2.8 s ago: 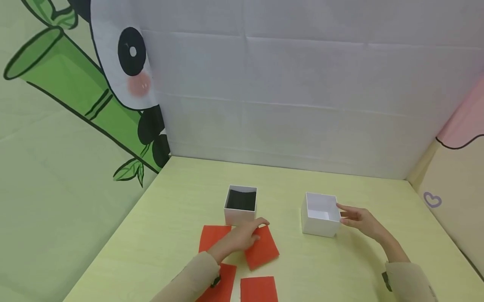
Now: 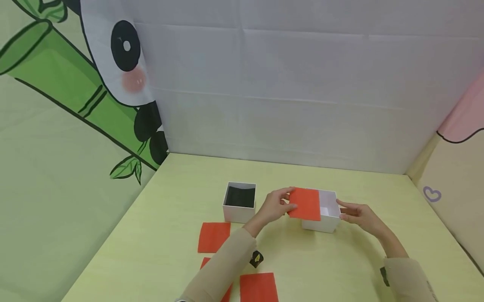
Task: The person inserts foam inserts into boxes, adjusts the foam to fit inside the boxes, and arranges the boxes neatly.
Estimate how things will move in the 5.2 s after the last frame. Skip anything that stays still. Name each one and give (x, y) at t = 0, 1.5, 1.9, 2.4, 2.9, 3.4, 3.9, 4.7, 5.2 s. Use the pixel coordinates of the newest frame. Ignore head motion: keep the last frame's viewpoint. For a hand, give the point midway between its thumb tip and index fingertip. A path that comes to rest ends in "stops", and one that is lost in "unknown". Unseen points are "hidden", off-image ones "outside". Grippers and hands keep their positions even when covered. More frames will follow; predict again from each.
red square foam sheet: (304, 204) (322, 202) (323, 202) (323, 202) (322, 203) (316, 205) (317, 206) stops
left hand: (289, 196) (307, 195) (307, 198) (315, 202) (313, 211) (307, 207) (307, 214) (312, 212) (314, 212)

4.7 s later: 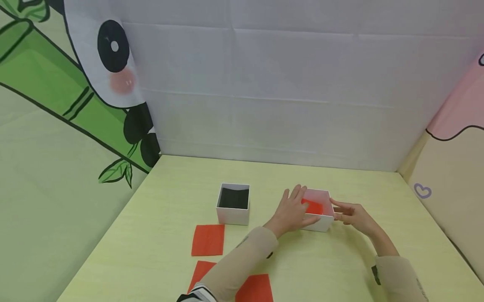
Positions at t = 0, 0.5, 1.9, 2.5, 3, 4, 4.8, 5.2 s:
left hand: (305, 212) (307, 212) (279, 229) (264, 247) (257, 275) (252, 292) (254, 295) (248, 291)

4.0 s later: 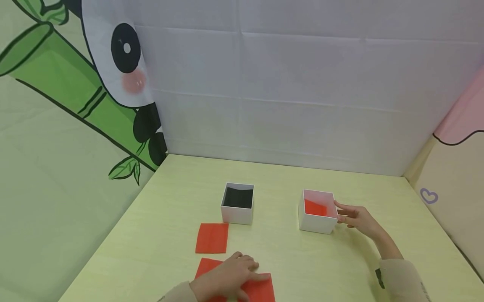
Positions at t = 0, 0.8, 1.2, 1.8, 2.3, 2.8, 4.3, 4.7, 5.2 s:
red square foam sheet: (259, 289) (259, 289) (258, 288) (265, 275) (271, 261) (282, 248) (307, 214) (312, 207) (315, 202)
left hand: (255, 289) (257, 293) (251, 289) (256, 269) (262, 254) (272, 239) (292, 208) (297, 201) (301, 195)

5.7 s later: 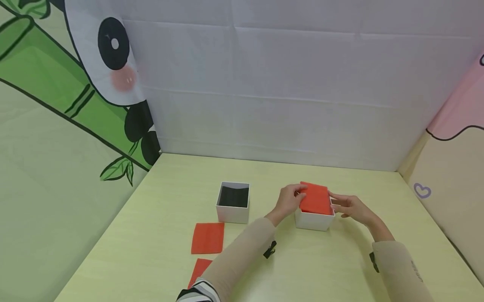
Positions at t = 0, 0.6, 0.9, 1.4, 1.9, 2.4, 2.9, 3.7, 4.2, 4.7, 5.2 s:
red square foam sheet: (315, 198) (316, 201) (317, 203) (316, 204) (315, 205) stops
left hand: (299, 190) (302, 197) (306, 200) (315, 211) (309, 213) (305, 213) (306, 212) (308, 206) (304, 210) (300, 216) (291, 222)

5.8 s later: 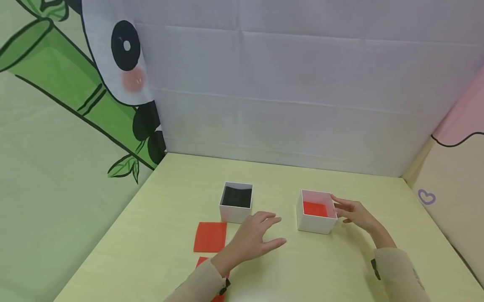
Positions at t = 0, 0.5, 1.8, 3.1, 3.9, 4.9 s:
red square foam sheet: (210, 237) (210, 237) (210, 237) (213, 236) (212, 236) (223, 236)
left hand: (276, 228) (257, 231) (209, 230) (207, 236) (206, 230) (217, 231)

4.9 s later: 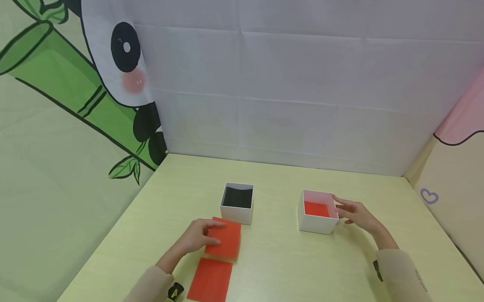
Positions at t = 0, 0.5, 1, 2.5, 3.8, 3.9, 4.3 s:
red square foam sheet: (223, 238) (234, 237) (248, 239) (289, 230) (307, 206) (308, 205) (311, 203)
left hand: (217, 232) (226, 230) (240, 232) (273, 219) (290, 197) (291, 196) (294, 194)

